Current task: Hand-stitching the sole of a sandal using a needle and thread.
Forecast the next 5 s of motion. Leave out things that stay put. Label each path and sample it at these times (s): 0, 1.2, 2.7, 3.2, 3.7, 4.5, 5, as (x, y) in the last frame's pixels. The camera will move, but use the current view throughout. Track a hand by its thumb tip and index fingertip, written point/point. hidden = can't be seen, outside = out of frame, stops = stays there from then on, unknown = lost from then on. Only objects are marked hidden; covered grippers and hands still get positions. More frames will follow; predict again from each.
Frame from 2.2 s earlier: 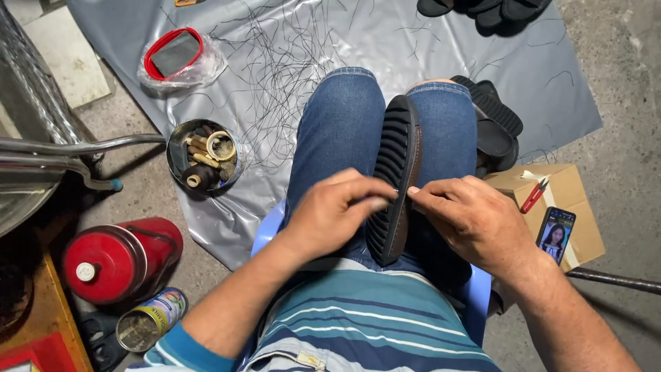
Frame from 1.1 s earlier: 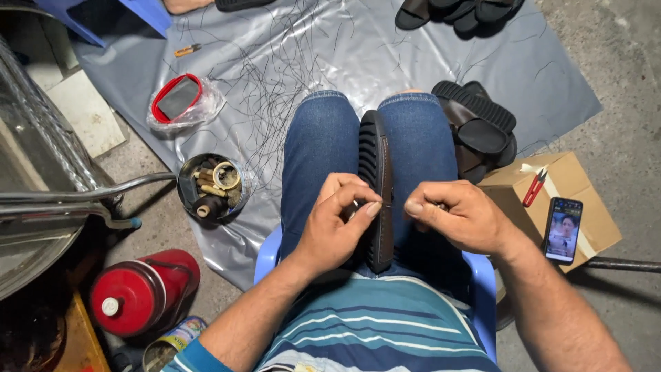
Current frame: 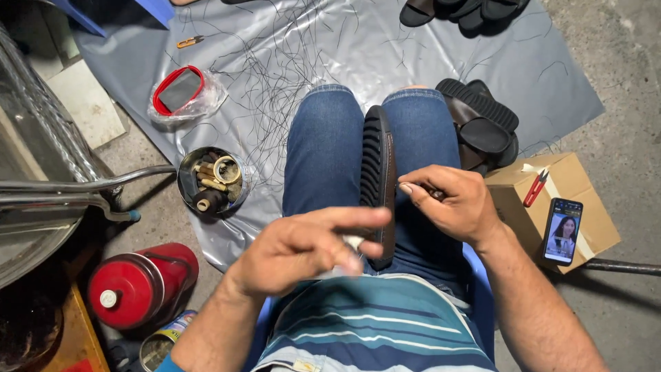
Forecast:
brown sandal with black ribbed sole: (379, 184) (379, 184) (376, 176) (376, 174) (381, 168) (382, 179) (379, 183)
stitching awl needle: (426, 191) (397, 192) (389, 187) hidden hidden (406, 193) (410, 190)
thin dark stitching thread: hidden hidden hidden (420, 179) (437, 199) (396, 207) (405, 194)
left hand: (337, 266)/(357, 271) (385, 214)/(377, 194) (365, 201)/(376, 190) (362, 203)/(393, 169) (413, 203)/(411, 167) (383, 217)/(386, 210) (367, 216)/(376, 188)
right hand: (406, 184)/(400, 181) (426, 201)/(397, 187) (414, 199)/(394, 185) (476, 203)/(441, 169) (484, 205)/(439, 177) (409, 192)/(408, 193) (457, 174)/(464, 140)

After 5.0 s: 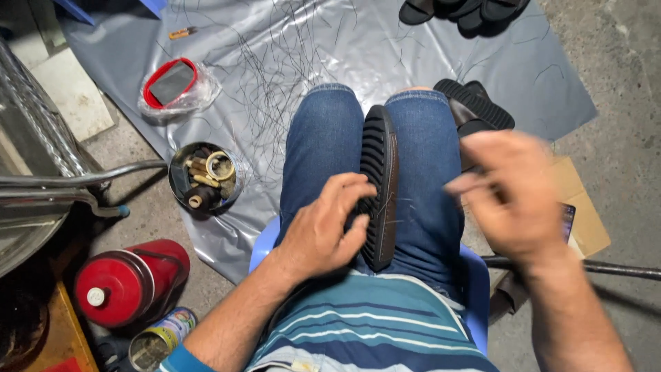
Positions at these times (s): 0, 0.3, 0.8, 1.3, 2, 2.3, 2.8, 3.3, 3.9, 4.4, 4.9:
stitching awl needle: (410, 194) (413, 191) (406, 187) (401, 190) (392, 186) (388, 184) (390, 183) hidden hidden hidden hidden
left hand: (366, 220)/(376, 192) (366, 244)/(383, 249) (365, 207)/(379, 184) (266, 163)/(257, 145) (386, 211)/(385, 195) (388, 212)/(388, 195) (355, 208)/(365, 209) (364, 201)/(401, 166) (401, 193)/(407, 184) (386, 213)/(391, 206) (368, 205)/(372, 176)
right hand: (458, 179)/(466, 145) (402, 190)/(400, 184) (397, 182)/(399, 183) (434, 202)/(403, 183) (423, 195)/(399, 180) (402, 191)/(393, 184) (413, 196)/(397, 180) (453, 214)/(412, 180) (416, 192)/(410, 181) (411, 193)/(412, 191) (439, 187)/(448, 142)

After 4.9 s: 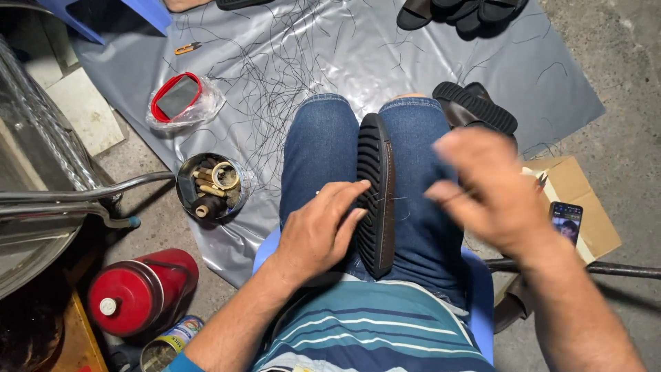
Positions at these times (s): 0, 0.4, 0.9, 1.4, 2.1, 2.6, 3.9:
stitching awl needle: hidden (415, 190) (410, 192) (394, 190) (394, 189) (388, 190) hidden
thin dark stitching thread: (399, 198) hidden hidden hidden hidden hidden (422, 187)
left hand: (361, 212)/(365, 183) (342, 263)/(358, 265) (351, 214)/(367, 186) (369, 211)/(360, 181) (384, 217)/(373, 193) (380, 218)/(373, 198) (373, 200)/(394, 171)
right hand: (431, 192)/(439, 148) (397, 183)/(394, 180) (402, 191)/(400, 183) (426, 201)/(394, 184) (429, 195)/(392, 182) (413, 195)/(391, 184) (495, 192)/(457, 161)

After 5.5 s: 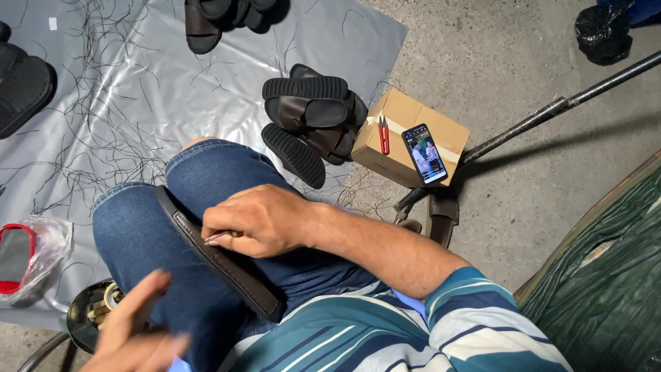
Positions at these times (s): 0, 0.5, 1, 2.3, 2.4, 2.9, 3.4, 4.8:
brown sandal with black ribbed sole: (220, 258) (211, 259) (190, 268) (182, 262) (186, 266) (194, 264) (193, 260) (194, 266)
stitching awl needle: (226, 235) (246, 225) (212, 243) (181, 253) (185, 256) (224, 238) (263, 219) (240, 228)
thin dark stitching thread: hidden hidden hidden (178, 276) (162, 290) (193, 260) (224, 230) hidden
left hand: (185, 320)/(207, 313) (204, 282)/(206, 250) (169, 285)/(145, 268) (170, 303)/(176, 294) (150, 320)/(157, 315) (181, 289)/(186, 228) (205, 254)/(203, 239) (193, 284)/(172, 250)
right hand: (215, 239)/(214, 237) (232, 237)/(225, 235) (249, 227)/(205, 238) (204, 253)/(187, 244) (209, 253)/(188, 246) (239, 245)/(205, 239) (256, 236)/(210, 198) (212, 232)/(214, 235)

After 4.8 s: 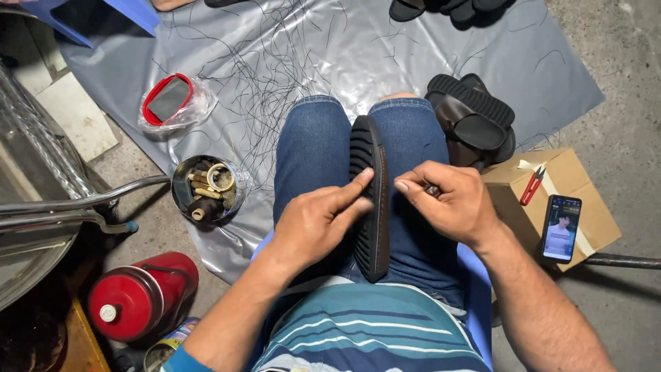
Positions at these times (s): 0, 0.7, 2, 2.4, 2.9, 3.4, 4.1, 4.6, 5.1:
brown sandal with black ribbed sole: (370, 196) (354, 188) (350, 172) (352, 170) (349, 172) (350, 167) (355, 164) (352, 170) (350, 173)
stitching awl needle: (426, 189) (394, 216) hidden hidden (360, 175) (372, 177) (389, 180) (401, 188) (423, 123)
thin dark stitching thread: hidden hidden hidden hidden (334, 191) hidden hidden (369, 199) (376, 173)
left hand: (365, 210)/(368, 173) (361, 223)/(347, 179) (355, 199)/(344, 185) (356, 201)/(352, 187) (315, 203)/(321, 199) (339, 195)/(360, 164) (370, 184)/(375, 174) (353, 203)/(355, 183) (351, 218)/(352, 174)
right hand: (398, 178)/(398, 181) (371, 205)/(372, 204) (399, 188)/(364, 173) (389, 189)/(366, 174) (384, 187)/(371, 173) (381, 191)/(366, 174) (391, 195)/(383, 155) (383, 196)/(380, 193) (408, 135)/(408, 145)

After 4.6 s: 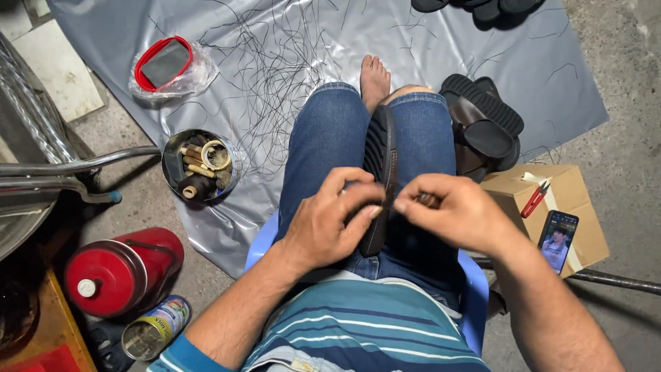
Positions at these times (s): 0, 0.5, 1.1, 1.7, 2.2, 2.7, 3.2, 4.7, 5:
stitching awl needle: (423, 198) (462, 136) hidden hidden hidden (394, 178) hidden (453, 188) (459, 134)
thin dark stitching thread: (390, 207) (403, 181) (411, 183) hidden hidden (367, 189) hidden (407, 189) hidden
left hand: (374, 210)/(379, 189) (373, 227)/(381, 181) (268, 157)/(265, 151) (385, 199)/(376, 180) (388, 203)/(388, 187) (352, 201)/(354, 194) (366, 194)/(379, 162) (379, 209)/(383, 180) (355, 230)/(373, 237)
right hand: (403, 204)/(400, 201) (444, 146)/(441, 156) (452, 194)/(429, 163) (437, 190)/(399, 172) (429, 193)/(404, 174) (415, 192)/(409, 176) (416, 198)/(402, 179) (425, 198)/(423, 198) (432, 147)/(433, 155)

